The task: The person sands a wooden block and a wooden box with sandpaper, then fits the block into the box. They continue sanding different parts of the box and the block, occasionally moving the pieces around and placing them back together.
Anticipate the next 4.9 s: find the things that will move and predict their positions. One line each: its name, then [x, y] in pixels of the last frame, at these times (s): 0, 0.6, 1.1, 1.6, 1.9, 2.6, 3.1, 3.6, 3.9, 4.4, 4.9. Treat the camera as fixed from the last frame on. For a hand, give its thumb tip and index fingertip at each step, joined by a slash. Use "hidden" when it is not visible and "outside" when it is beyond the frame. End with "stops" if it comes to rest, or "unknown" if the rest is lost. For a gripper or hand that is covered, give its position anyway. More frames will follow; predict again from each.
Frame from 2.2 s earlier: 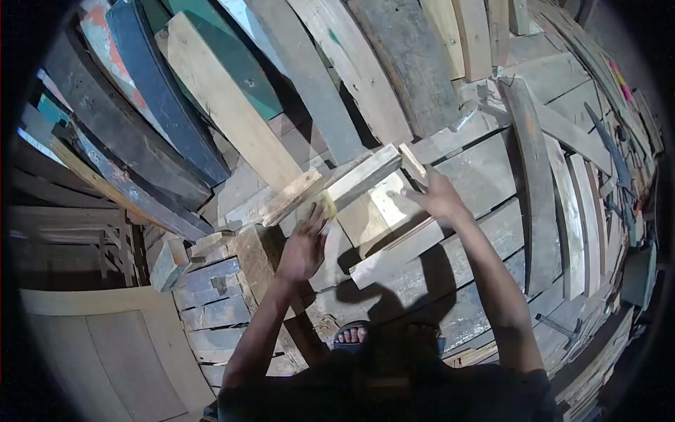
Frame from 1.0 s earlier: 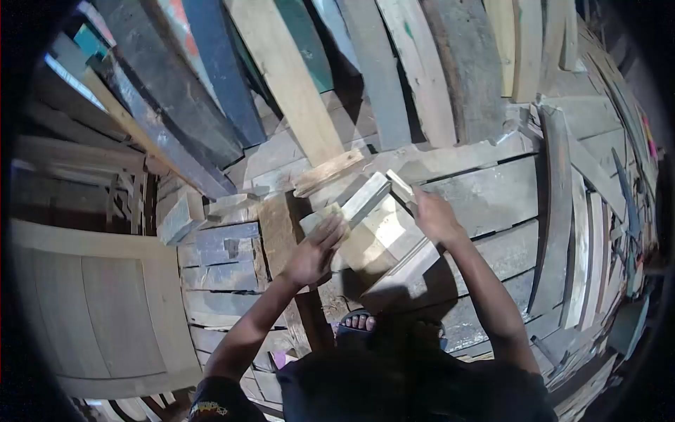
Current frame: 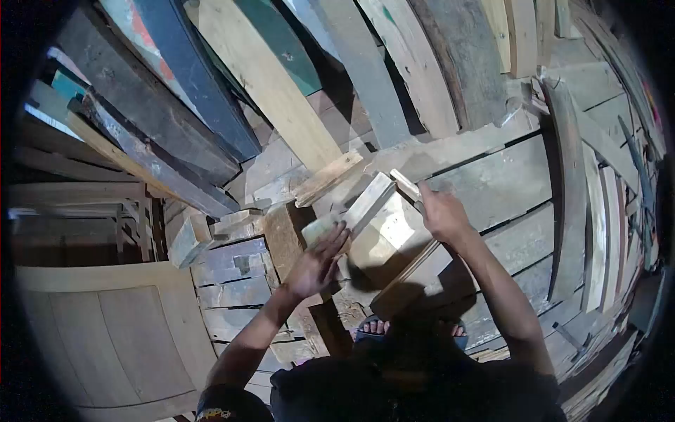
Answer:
open wooden box frame: [390, 238] [392, 241] [394, 237] [395, 236] [394, 235] [392, 235] [389, 234] [392, 236] [383, 240] [348, 251] [368, 244]
yellow and purple sandpaper sheet: [325, 229] [329, 224] [352, 205] [369, 174] [343, 210] [351, 189] [355, 180] [355, 190] [339, 197] [318, 223] [352, 202]
left hand: [339, 257]/[346, 229] [333, 243]/[336, 233] [362, 208]/[361, 202] [380, 202]/[387, 176] [356, 238]/[363, 212] [366, 213]/[373, 186] [370, 200]/[371, 176] [361, 203]/[362, 193] [336, 205]/[341, 200] [310, 211]/[317, 209] [308, 219]/[329, 218]
right hand: [419, 206]/[424, 196] [423, 205]/[420, 193] [418, 203]/[425, 195] [424, 204]/[424, 193] [420, 202]/[424, 192] [427, 202]/[426, 191] [424, 202]/[428, 190] [418, 202]/[427, 189] [408, 219]/[399, 177] [311, 206]/[313, 195] [349, 210]/[342, 196]

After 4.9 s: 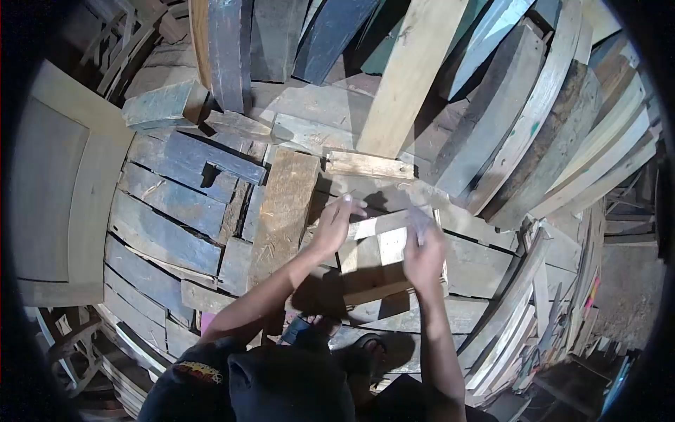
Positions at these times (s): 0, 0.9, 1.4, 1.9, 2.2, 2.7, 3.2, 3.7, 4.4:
yellow and purple sandpaper sheet: [419, 223] [382, 204] [416, 200] [387, 209] [387, 203] [391, 205] [416, 211] [402, 238] [388, 228]
left hand: [348, 196]/[361, 207] [337, 200]/[351, 197] [337, 200]/[353, 197] [335, 198]/[350, 194] [335, 198]/[352, 196] [336, 196]/[354, 200] [339, 196]/[354, 207] [392, 223]/[386, 205] [356, 195]/[361, 202]
right hand: [410, 226]/[412, 210] [379, 239]/[375, 216] [415, 231]/[410, 209] [383, 240]/[370, 214] [393, 241]/[388, 217] [400, 231]/[391, 214] [419, 219]/[421, 209] [413, 220]/[413, 217] [381, 256]/[370, 230]

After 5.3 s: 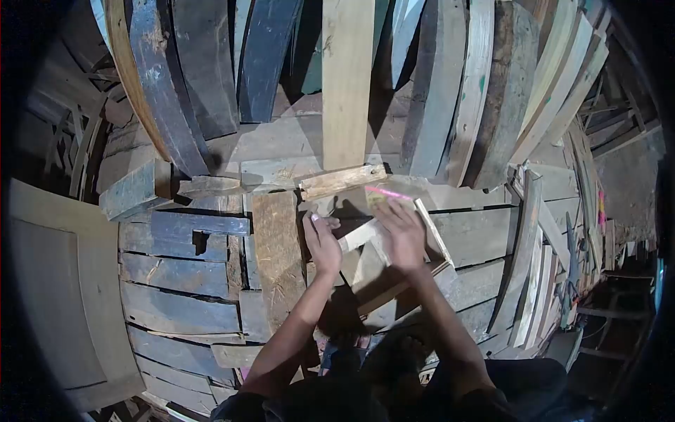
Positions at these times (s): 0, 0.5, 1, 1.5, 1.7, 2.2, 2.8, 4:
yellow and purple sandpaper sheet: [389, 202] [370, 217] [375, 219] [394, 198] [362, 229] [357, 220] [356, 225] [351, 238]
left hand: [313, 216]/[316, 207] [312, 217]/[324, 212] [319, 213]/[328, 217] [319, 215]/[330, 216] [317, 215]/[330, 216] [307, 214]/[330, 217] [303, 216]/[325, 216] [295, 223]/[324, 216]
right hand: [379, 232]/[369, 215] [379, 240]/[366, 227] [386, 244]/[370, 231] [395, 218]/[387, 201] [378, 257]/[360, 243] [364, 244]/[350, 230] [368, 248]/[354, 237] [365, 261]/[355, 251]

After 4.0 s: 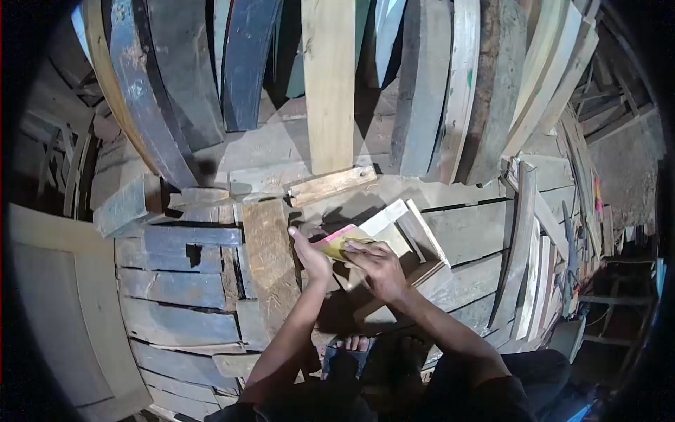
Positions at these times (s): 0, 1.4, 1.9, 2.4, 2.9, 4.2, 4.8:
yellow and purple sandpaper sheet: [343, 244] [384, 200] [358, 220] [347, 242] [362, 214] [372, 212] [426, 208]
left hand: [286, 231]/[314, 223] [293, 224]/[322, 221] [294, 224]/[323, 222] [294, 224]/[320, 221] [293, 225]/[321, 222] [295, 224]/[320, 221] [317, 218]/[324, 225]
right hand: [358, 266]/[347, 257] [388, 229]/[375, 213] [378, 239]/[363, 229] [364, 261]/[351, 253] [381, 238]/[366, 223] [389, 232]/[377, 222] [438, 212]/[434, 211]

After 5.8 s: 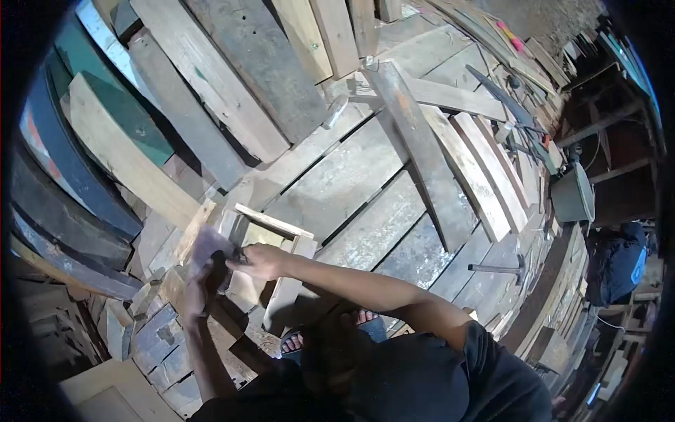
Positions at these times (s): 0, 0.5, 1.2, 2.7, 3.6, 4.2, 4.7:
open wooden box frame: [264, 264] [264, 259] [259, 261] [272, 261] [270, 258] [268, 251] [273, 234]
yellow and purple sandpaper sheet: [212, 249] [212, 238] [201, 248] [214, 263] [227, 227] [213, 246] [215, 226]
left hand: [207, 261]/[214, 255] [217, 240]/[222, 249] [206, 265]/[208, 261] [221, 274]/[222, 271] [227, 246]/[225, 228] [229, 267]/[216, 236] [232, 237]/[228, 216]
right hand: [228, 267]/[253, 266] [247, 290]/[252, 273] [247, 291]/[249, 276] [268, 297]/[267, 283] [262, 291]/[273, 279] [257, 265]/[258, 253] [308, 216]/[317, 208]

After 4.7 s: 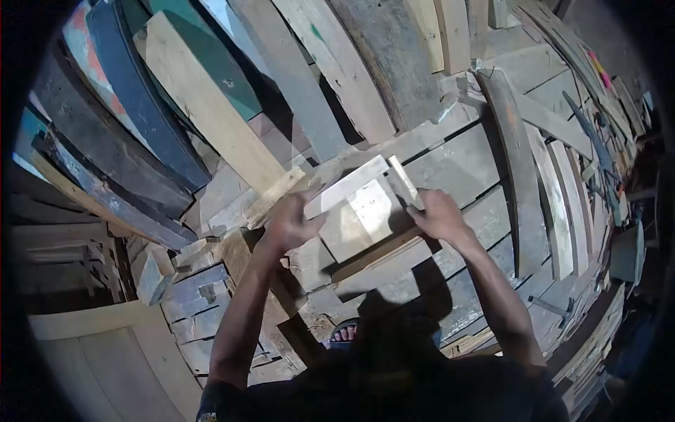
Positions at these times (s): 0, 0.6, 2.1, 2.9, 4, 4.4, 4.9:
open wooden box frame: [371, 222] [371, 213] [382, 211] [371, 212] [371, 210] [377, 210] [378, 209]
yellow and purple sandpaper sheet: [307, 198] [313, 161] [347, 169] [379, 163] [309, 175] [322, 167] [340, 159]
left hand: [325, 215]/[324, 191] [316, 169]/[317, 157] [359, 182]/[356, 163] [394, 183]/[389, 153] [321, 190]/[320, 164] [332, 183]/[328, 157] [355, 173]/[353, 150]
right hand: [408, 210]/[417, 204] [368, 253]/[368, 206] [376, 271]/[369, 236] [375, 270]/[372, 235] stops

